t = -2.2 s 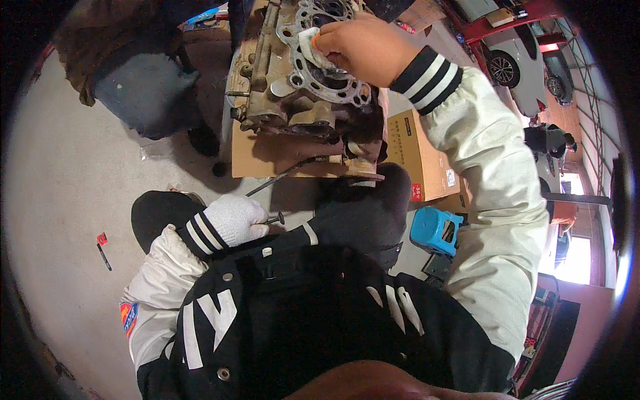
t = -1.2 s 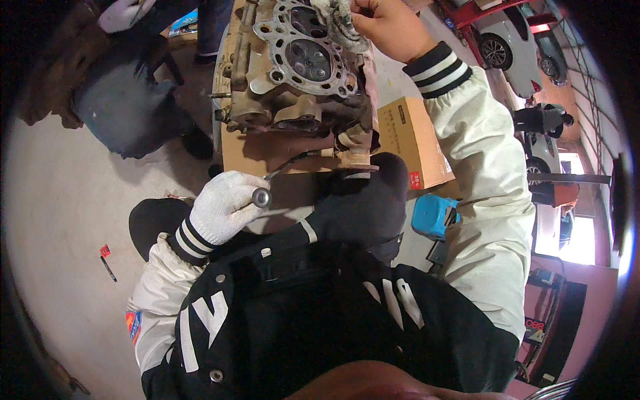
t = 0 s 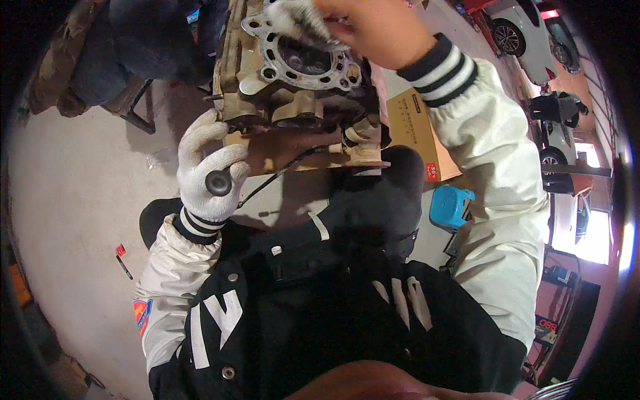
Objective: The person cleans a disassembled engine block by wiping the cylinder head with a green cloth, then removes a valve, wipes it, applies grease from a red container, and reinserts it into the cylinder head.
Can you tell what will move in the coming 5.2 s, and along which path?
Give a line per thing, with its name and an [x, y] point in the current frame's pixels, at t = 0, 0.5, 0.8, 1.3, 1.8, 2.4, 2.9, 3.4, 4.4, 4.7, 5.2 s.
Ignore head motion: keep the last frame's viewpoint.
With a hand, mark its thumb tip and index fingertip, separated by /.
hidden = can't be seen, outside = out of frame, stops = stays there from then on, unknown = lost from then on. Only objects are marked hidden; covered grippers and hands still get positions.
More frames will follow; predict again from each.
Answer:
dirty white cloth rag: [298, 20] [284, 33] [302, 27] [283, 29] [335, 17] [332, 19] [282, 24] [287, 25] [465, 29] [452, 30] [452, 48]
metal engine valve: [218, 183] [224, 170] [208, 165] [209, 157] [220, 147] [219, 146] [211, 143] [219, 143] [201, 157] [194, 162] [206, 148]
left hand: [248, 162]/[241, 150] [248, 152]/[243, 142] [236, 144]/[233, 132] [238, 144]/[232, 132] [239, 146]/[237, 136] [236, 145]/[235, 134] [234, 138]/[230, 125] [237, 139]/[232, 114] [224, 147]/[208, 108] [215, 153]/[209, 128] [218, 145]/[218, 127]
right hand: [331, 28]/[328, 24] [307, 36]/[316, 38] [313, 26]/[323, 36] [313, 32]/[318, 29] [343, 4]/[352, 7] [342, 20]/[353, 23] [313, 33]/[321, 31] [312, 25]/[323, 27] [469, 39]/[461, 16] [464, 39]/[461, 25] [470, 62]/[467, 54]

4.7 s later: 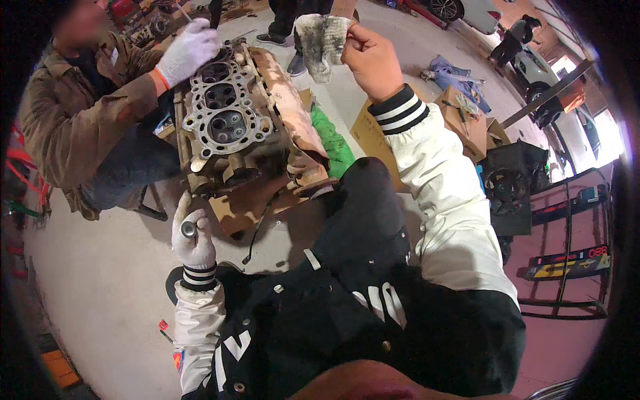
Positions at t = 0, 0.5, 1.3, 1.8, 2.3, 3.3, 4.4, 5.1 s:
dirty white cloth rag: [320, 44] [334, 57] [347, 54] [345, 61] [320, 83] [218, 117] [216, 116] [228, 88]
metal engine valve: [188, 229] [196, 217] [199, 218] [194, 257] [270, 250] [273, 240] [258, 244] [253, 239]
left hand: [201, 219]/[191, 202] [203, 213]/[200, 200] [203, 215]/[201, 204] [211, 236]/[209, 230] [267, 255]/[265, 247] [268, 248]/[267, 243] [253, 256]/[252, 251] [249, 252]/[246, 250]
right hand: [332, 45]/[327, 34] [353, 58]/[352, 52] [356, 68]/[357, 43] [354, 70]/[352, 53] [328, 85]/[332, 63] [245, 112]/[231, 93] [235, 125]/[231, 118] [234, 74]/[242, 71]

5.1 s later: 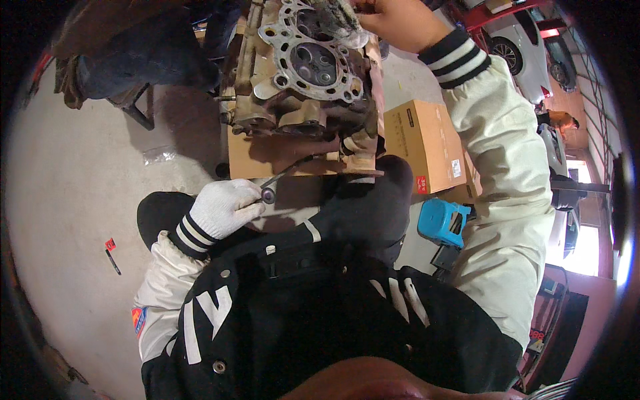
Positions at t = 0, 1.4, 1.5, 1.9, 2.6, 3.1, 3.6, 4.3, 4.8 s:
dirty white cloth rag: [340, 20] [313, 45] [314, 45] [306, 40] [330, 29] [307, 41] [445, 93] [392, 139] [393, 139]
left hand: [260, 209]/[254, 204] [264, 209]/[259, 202] [264, 209]/[259, 202] [266, 209]/[261, 201] [264, 209]/[260, 200] [260, 208]/[259, 199] [260, 210]/[260, 201] [302, 96]/[305, 78] [312, 12]/[318, 8]
right hand: [357, 12]/[371, 16] [332, 49]/[353, 52] [331, 53]/[351, 57] [327, 51]/[341, 52] [332, 23]/[321, 22] [328, 48]/[338, 51] [446, 99]/[438, 99] [396, 142]/[393, 142] [396, 140]/[391, 140]

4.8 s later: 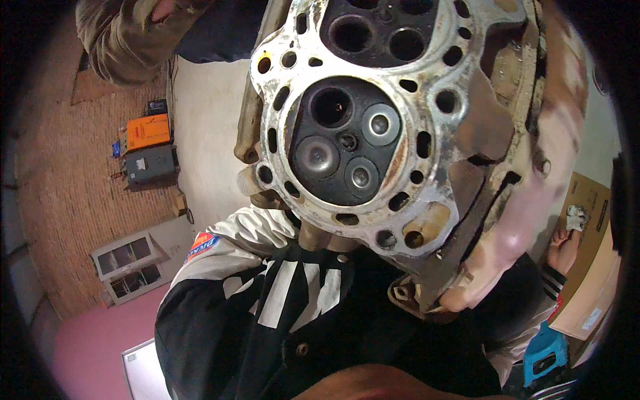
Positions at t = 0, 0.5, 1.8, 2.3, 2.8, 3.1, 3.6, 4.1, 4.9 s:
dirty white cloth rag: [575, 218] [571, 226] [546, 252] [546, 252] [546, 252] [546, 252] [546, 252] [546, 252] hidden
metal engine valve: hidden hidden [345, 194] [345, 193] [349, 187] [348, 188] [262, 237] [125, 258] [115, 285]
left hand: outside [375, 190]/[379, 179] [339, 205]/[337, 199] [340, 206]/[337, 199] [343, 203]/[347, 192] [343, 205]/[347, 194] [272, 262]/[288, 252] [142, 284]/[183, 286] [132, 314]/[176, 316]

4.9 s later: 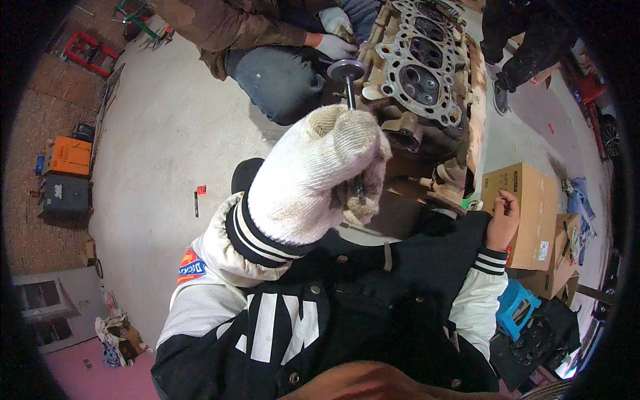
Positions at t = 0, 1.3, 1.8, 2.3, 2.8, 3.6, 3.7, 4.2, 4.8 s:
metal engine valve: [347, 76] [344, 85] [281, 172] [291, 142] hidden hidden hidden hidden hidden
left hand: [351, 115]/[379, 147] [353, 110]/[396, 125] [260, 148]/[277, 136] [307, 149]/[304, 157] [337, 178]/[321, 174] [336, 184]/[323, 178] [335, 183]/[322, 178] [336, 185]/[326, 176] [317, 174]/[309, 167]
right hand: [498, 200]/[500, 192] [495, 197]/[495, 193] [510, 200]/[511, 195] [497, 217]/[500, 207] [507, 235]/[508, 228] [497, 254]/[501, 245] [497, 255]/[501, 246] [497, 253]/[501, 245] [486, 234]/[492, 228]

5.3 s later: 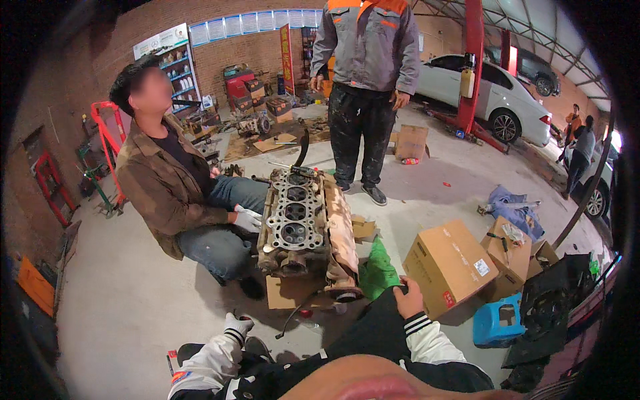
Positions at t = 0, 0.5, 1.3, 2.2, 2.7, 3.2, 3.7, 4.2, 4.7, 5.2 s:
metal engine valve: hidden hidden [295, 224] [265, 237] [291, 253] [274, 256] [273, 255] [256, 254] [241, 260] [253, 257]
round red grease container: [244, 319] [277, 294] [321, 238] [325, 236] [321, 242] [315, 242] [304, 242] [304, 241] [346, 228] [322, 241]
left hand: [250, 321]/[240, 316] [267, 314]/[253, 298] [314, 256]/[297, 236] [265, 241]/[274, 257] [286, 262]/[293, 261] [273, 266]/[283, 255] [271, 267]/[277, 258] [257, 272]/[258, 260] [242, 274]/[250, 264] [254, 273]/[261, 261]
right hand: [396, 290]/[402, 278] [368, 282]/[373, 260] [311, 263]/[319, 232] [322, 253]/[334, 225] [318, 259]/[332, 229] [314, 262]/[326, 233] [306, 264]/[314, 234] [308, 270]/[309, 241] [296, 276]/[303, 243] [303, 279]/[305, 242]

